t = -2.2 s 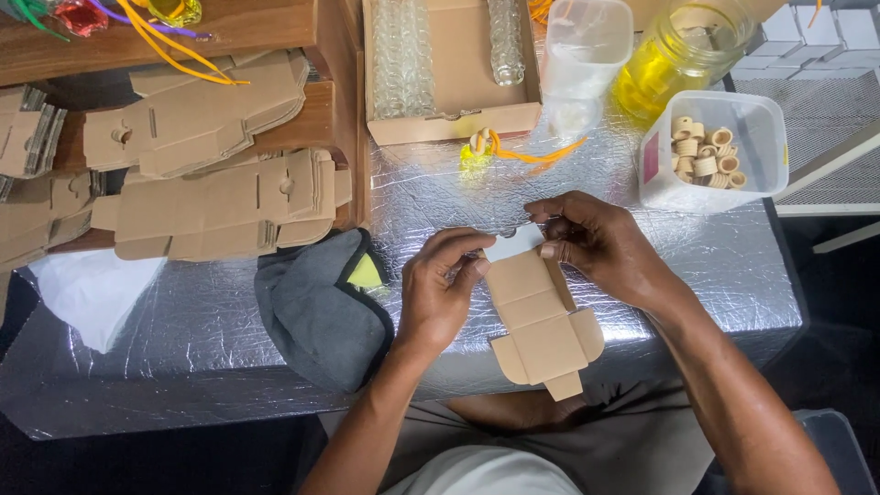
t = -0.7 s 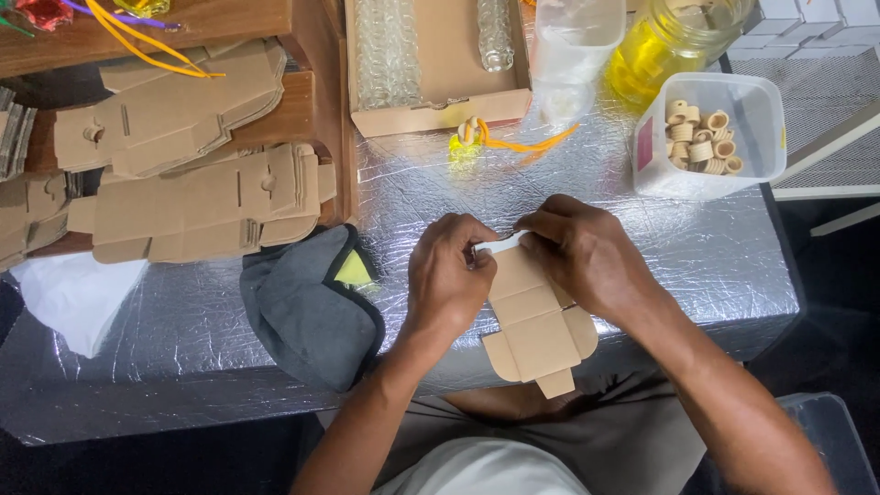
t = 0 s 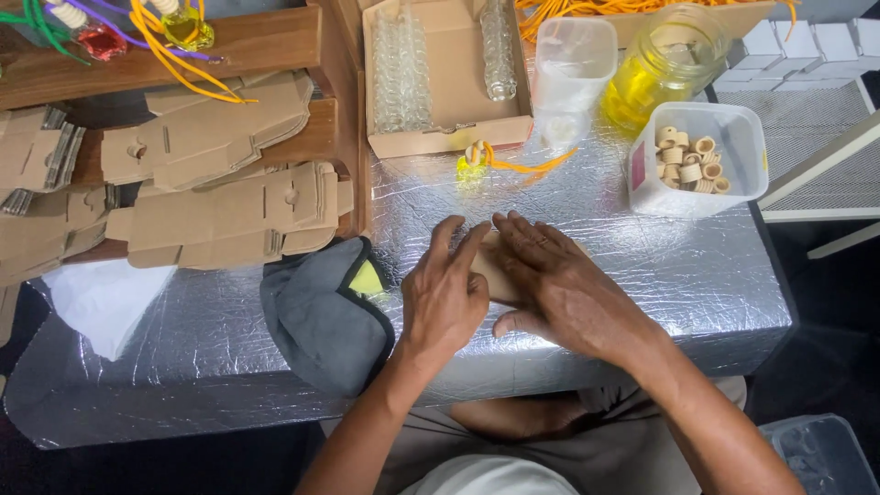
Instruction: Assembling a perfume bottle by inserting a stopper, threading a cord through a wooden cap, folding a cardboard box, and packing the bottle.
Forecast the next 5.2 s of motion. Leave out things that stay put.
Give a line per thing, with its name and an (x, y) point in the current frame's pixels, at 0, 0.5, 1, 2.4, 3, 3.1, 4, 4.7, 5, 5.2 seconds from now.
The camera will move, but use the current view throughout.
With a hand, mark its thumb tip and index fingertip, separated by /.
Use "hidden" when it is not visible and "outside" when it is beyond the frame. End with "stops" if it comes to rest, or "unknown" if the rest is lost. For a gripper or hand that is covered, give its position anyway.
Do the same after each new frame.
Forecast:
small folding cardboard box, white outside: (506, 272) (518, 275) (512, 270) (503, 273) (496, 272) (496, 274) (499, 269) (488, 277) (491, 275) (494, 272)
yellow perfume bottle with wooden cap and orange cord: (472, 164) (472, 164) (473, 166) (472, 267) (476, 275) (477, 275) (476, 271) (473, 279) (476, 274) (478, 270)
left hand: (465, 281)/(484, 226) (469, 267)/(476, 235) (495, 262)/(474, 232) (496, 272)/(474, 238) (468, 248)/(473, 235) (469, 248)/(471, 235) (472, 254)/(469, 233) (467, 257)/(473, 232) (473, 270)/(470, 230) (473, 269)/(470, 232)
right hand: (480, 330)/(491, 256) (561, 281)/(544, 260) (479, 168)/(462, 143) (524, 277)/(500, 223) (486, 267)/(465, 258) (484, 267)/(462, 258) (535, 285)/(514, 269) (482, 266)/(468, 265) (486, 275)/(469, 270) (500, 266)/(485, 264)

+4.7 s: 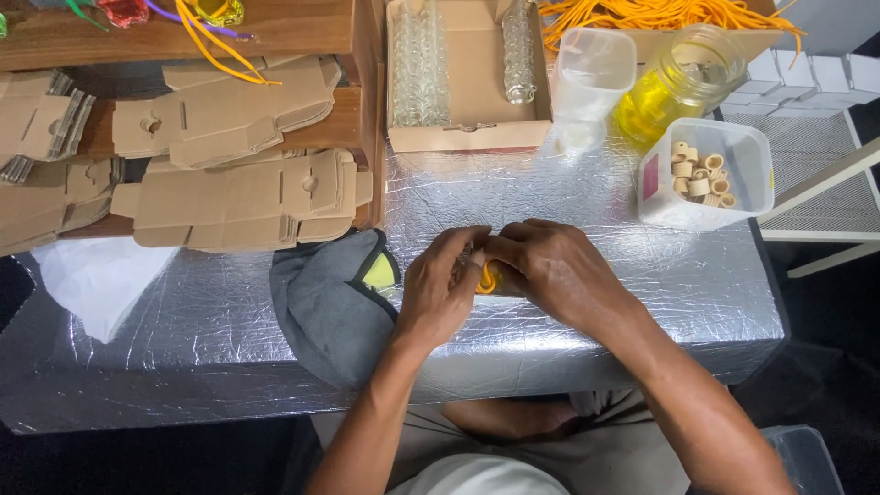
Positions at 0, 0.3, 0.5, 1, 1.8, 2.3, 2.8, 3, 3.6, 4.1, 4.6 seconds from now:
small folding cardboard box, white outside: (502, 275) (504, 273) (508, 271) (516, 266) (529, 267) (534, 265) (520, 264) (520, 263) (511, 262) (508, 262) (496, 265)
yellow perfume bottle with wooden cap and orange cord: (487, 276) (489, 271) (491, 268) (491, 265) (495, 266) (500, 265) (499, 262) (493, 258) (492, 260) (493, 260) (483, 269)
left hand: (482, 254)/(488, 230) (485, 267)/(484, 227) (485, 267)/(484, 229) (484, 265)/(487, 228) (487, 275)/(512, 238) (486, 276)/(511, 238) (490, 275)/(509, 243) (488, 276)/(494, 236) (489, 275)/(493, 239) (489, 275)/(493, 240) (489, 304)/(487, 233)
right hand: (498, 264)/(484, 262) (502, 273)/(485, 267) (516, 264)/(501, 262) (536, 290)/(539, 258) (555, 264)/(587, 227) (566, 263)/(567, 225) (522, 328)/(530, 204) (519, 305)/(531, 215) (506, 299)/(515, 215) (505, 296)/(511, 214) (505, 303)/(504, 216)

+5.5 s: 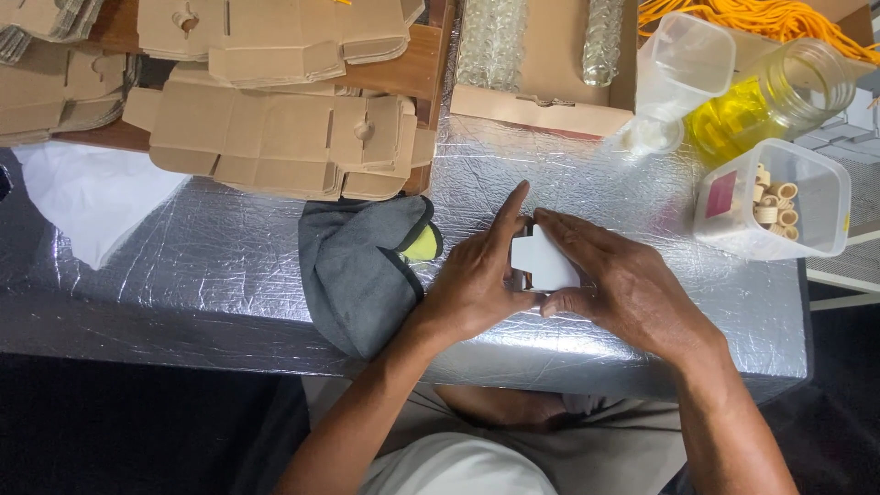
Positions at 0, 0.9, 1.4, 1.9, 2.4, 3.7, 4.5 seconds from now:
small folding cardboard box, white outside: (542, 258) (550, 264) (548, 267) (547, 264) (550, 265) outside outside
left hand: (540, 302)/(521, 188) (516, 277)/(527, 203) (509, 267)/(524, 198) (515, 262)/(527, 196) (557, 248)/(542, 202) outside (781, 368)/(793, 374)
right hand: (535, 310)/(535, 211) (548, 303)/(556, 230) (534, 310)/(557, 246) (537, 311)/(555, 242) (531, 306)/(559, 217) outside outside

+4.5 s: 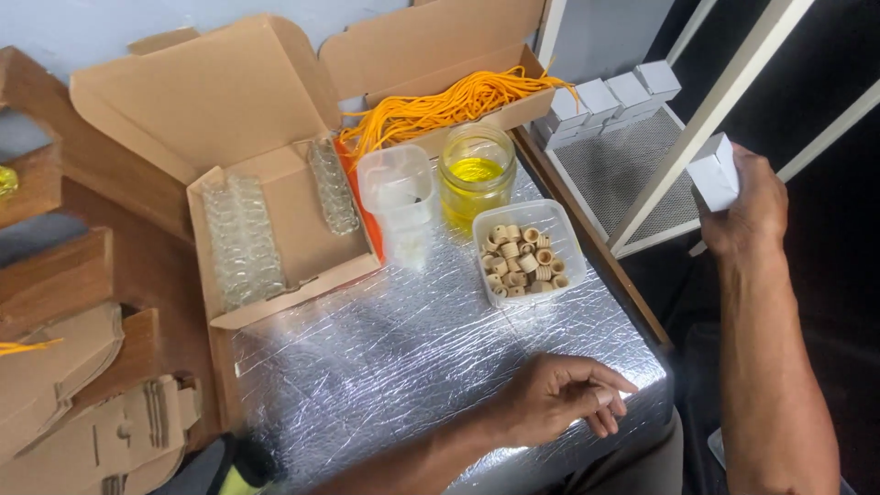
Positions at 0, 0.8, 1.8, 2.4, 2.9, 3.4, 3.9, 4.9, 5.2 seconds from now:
small folding cardboard box, white outside: (715, 172) (631, 88) (577, 140) (590, 145) (595, 134) (585, 130) stops
small closed white box: (567, 106) (567, 106) (567, 106) (567, 106) (567, 106) (554, 110) (556, 108) (602, 146) (602, 143)
left hand: (614, 398)/(633, 393) (617, 401)/(632, 387) (606, 383)/(620, 386) (611, 358)/(613, 317) (553, 218)/(532, 211) (539, 232)/(515, 214) (536, 225)/(508, 208) (554, 225)/(529, 204) (560, 218)/(531, 201)
right hand: (731, 151)/(726, 145) (632, 106)/(628, 114) (576, 157)/(584, 156) (560, 172)/(581, 150) (576, 143)/(584, 142) (563, 131)/(545, 88) (568, 127)/(543, 88) (613, 167)/(603, 145) (635, 132)/(636, 149)

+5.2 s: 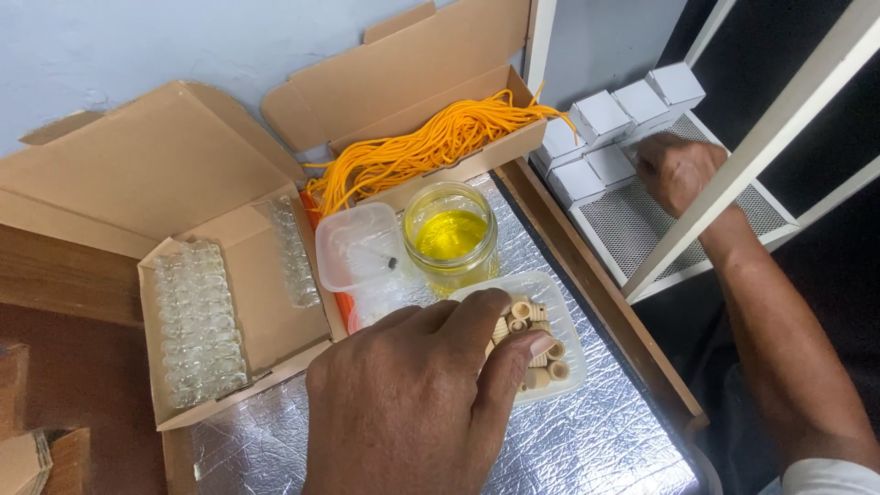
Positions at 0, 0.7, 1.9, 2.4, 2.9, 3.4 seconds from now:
small closed white box: (601, 115) (611, 112) (644, 155) stops
small closed white box: (639, 103) hidden (630, 109) (636, 111) (681, 152) (679, 142)
right hand: (650, 152)/(653, 172) (629, 133)/(607, 82) (634, 153)/(622, 91) (652, 134)/(635, 78) (697, 177)/(684, 132) (704, 102)/(725, 73)

